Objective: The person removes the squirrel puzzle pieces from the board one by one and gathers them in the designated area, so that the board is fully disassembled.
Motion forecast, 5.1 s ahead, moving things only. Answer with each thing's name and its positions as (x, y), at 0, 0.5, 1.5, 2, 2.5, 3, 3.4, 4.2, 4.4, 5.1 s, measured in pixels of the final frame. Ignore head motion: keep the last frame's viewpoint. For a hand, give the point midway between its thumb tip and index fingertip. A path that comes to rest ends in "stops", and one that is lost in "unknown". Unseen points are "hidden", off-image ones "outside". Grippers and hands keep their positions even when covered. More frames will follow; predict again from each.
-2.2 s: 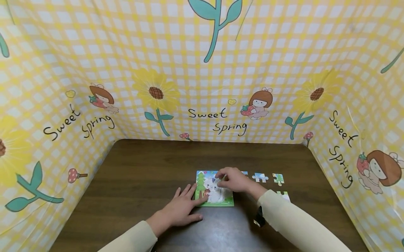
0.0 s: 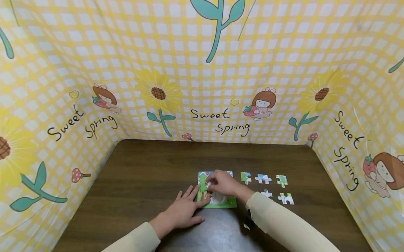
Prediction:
puzzle piece with green tree and acorn top: (204, 188) (204, 187) (228, 182) (248, 190) (248, 194) (248, 195) (248, 195) hidden hidden hidden
right hand: (200, 184) (201, 184) (225, 179) (243, 186) (244, 190) (243, 191) (244, 191) (225, 190) (220, 191) (219, 195)

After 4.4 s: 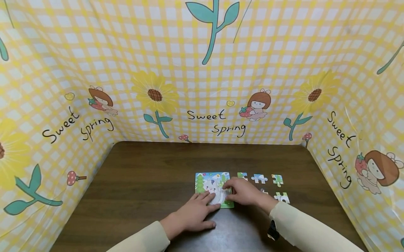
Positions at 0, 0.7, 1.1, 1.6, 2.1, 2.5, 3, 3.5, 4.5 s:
corner puzzle piece with white tail and grass: (227, 202) (227, 202) (227, 202) (227, 201) (227, 200) (227, 198) (235, 195) (267, 203) (286, 216)
right hand: (217, 192) (216, 196) (216, 195) (216, 196) (217, 195) (217, 191) (227, 189) (258, 196) (275, 208)

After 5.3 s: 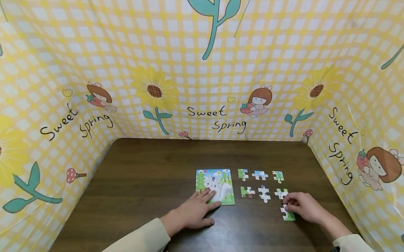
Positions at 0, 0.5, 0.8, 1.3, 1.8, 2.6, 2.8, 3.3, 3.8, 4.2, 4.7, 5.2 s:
puzzle piece with white squirrel body: (217, 198) (217, 198) (217, 198) (217, 198) (215, 199) (215, 198) (215, 197) (215, 197) (218, 197) (240, 198) (263, 208) (269, 212)
left hand: (212, 211) (206, 209) (202, 210) stops
right hand: (275, 205) (250, 187) (224, 185) (206, 191) (203, 194) (205, 193) (206, 193) (206, 194) (210, 192) (231, 192) (254, 202) (257, 207)

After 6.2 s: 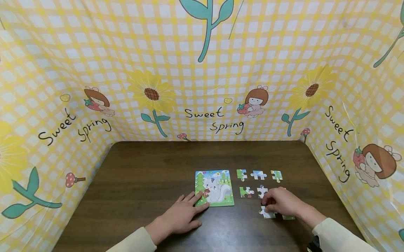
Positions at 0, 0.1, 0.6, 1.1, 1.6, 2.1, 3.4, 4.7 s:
corner puzzle piece with grass and acorn bottom: (201, 201) (201, 201) (201, 201) (201, 201) (201, 200) (201, 199) (220, 197) (248, 210)
right hand: (255, 206) (254, 204) (225, 192) (199, 191) (197, 194) (195, 192) (212, 190) (237, 201)

